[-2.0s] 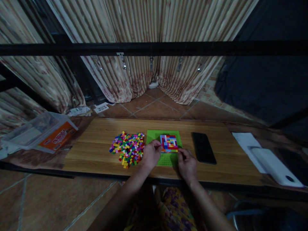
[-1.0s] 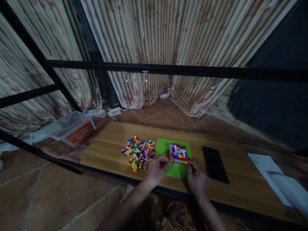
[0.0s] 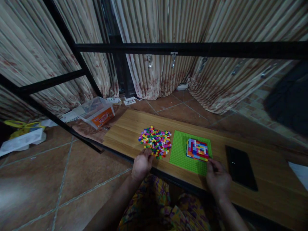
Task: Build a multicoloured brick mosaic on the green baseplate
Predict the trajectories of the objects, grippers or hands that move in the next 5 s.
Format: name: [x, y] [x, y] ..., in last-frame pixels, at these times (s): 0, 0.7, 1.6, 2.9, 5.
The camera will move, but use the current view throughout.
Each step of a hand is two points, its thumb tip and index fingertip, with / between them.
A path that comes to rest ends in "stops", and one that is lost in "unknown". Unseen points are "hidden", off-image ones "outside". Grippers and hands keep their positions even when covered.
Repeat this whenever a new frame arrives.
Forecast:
left hand: [151, 156]/[153, 155] [160, 157]/[163, 156] [162, 152]/[164, 150] [155, 141]/[157, 138] [157, 134]/[157, 135]

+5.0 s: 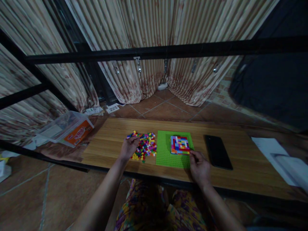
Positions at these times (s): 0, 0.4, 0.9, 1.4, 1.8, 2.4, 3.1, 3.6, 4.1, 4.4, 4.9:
left hand: [140, 139]/[141, 140] [160, 147]/[162, 145] [171, 149]/[175, 149] [171, 149]/[174, 150] [171, 153]/[173, 152] [165, 156]/[168, 146] [119, 143]/[119, 140] [123, 144]/[124, 140] stops
right hand: [191, 155]/[188, 152] [191, 155]/[188, 153] [192, 154]/[188, 152] [192, 154]/[188, 152] [192, 154]/[188, 152] [191, 155]/[188, 153] [203, 154]/[201, 151] [201, 152]/[201, 150] [158, 156]/[155, 153] [157, 154]/[155, 153] [173, 157]/[171, 156]

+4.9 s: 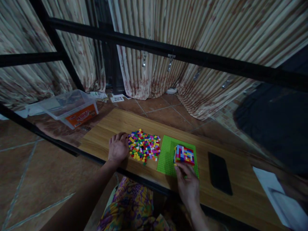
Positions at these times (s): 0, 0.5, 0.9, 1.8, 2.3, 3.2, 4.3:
right hand: [177, 167]/[175, 165] [179, 163]/[177, 162] [179, 163]/[177, 162] [180, 166]/[176, 161] [180, 168]/[178, 161] [148, 166]/[143, 161] [182, 164]/[179, 160]

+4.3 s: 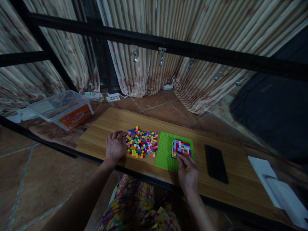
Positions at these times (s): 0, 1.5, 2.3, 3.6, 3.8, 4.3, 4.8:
right hand: [179, 158]/[177, 155] [179, 158]/[179, 152] [161, 163]/[158, 159] [170, 165]/[165, 160] [179, 164]/[175, 161] [181, 158]/[179, 156] [178, 158]/[178, 155]

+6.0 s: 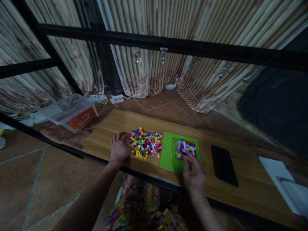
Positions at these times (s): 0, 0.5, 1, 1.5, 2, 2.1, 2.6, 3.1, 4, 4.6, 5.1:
small white brick: hidden hidden hidden hidden [149, 146] [152, 148] [154, 154] [166, 155] [186, 157] [185, 155] hidden
small yellow brick: hidden hidden hidden hidden [152, 147] [156, 149] [156, 159] [157, 161] [159, 163] stops
left hand: [128, 139]/[129, 136] [128, 139]/[129, 135] [128, 141]/[131, 136] [127, 141]/[131, 136] [124, 139]/[128, 134] [124, 139]/[126, 134] [156, 158]/[158, 156] [165, 172]/[167, 172] [158, 161]/[157, 160] [159, 162]/[160, 161] [159, 162]/[161, 161]
right hand: [186, 160]/[185, 155] [184, 161]/[184, 156] [134, 139]/[132, 138] [135, 138]/[131, 140] [150, 147]/[149, 147] [154, 149]/[153, 149] [158, 161]/[156, 158] [167, 169]/[163, 169] [189, 159]/[185, 157] [187, 157]/[184, 154] [189, 155]/[187, 153]

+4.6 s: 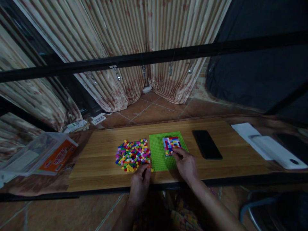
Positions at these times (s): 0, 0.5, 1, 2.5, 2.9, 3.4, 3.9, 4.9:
right hand: [174, 153]/[171, 151] [174, 150]/[173, 149] [174, 150]/[174, 149] [166, 162]/[163, 161] [175, 154]/[173, 152] [175, 153]/[173, 153] [176, 152]/[174, 151] [176, 149]/[176, 148]

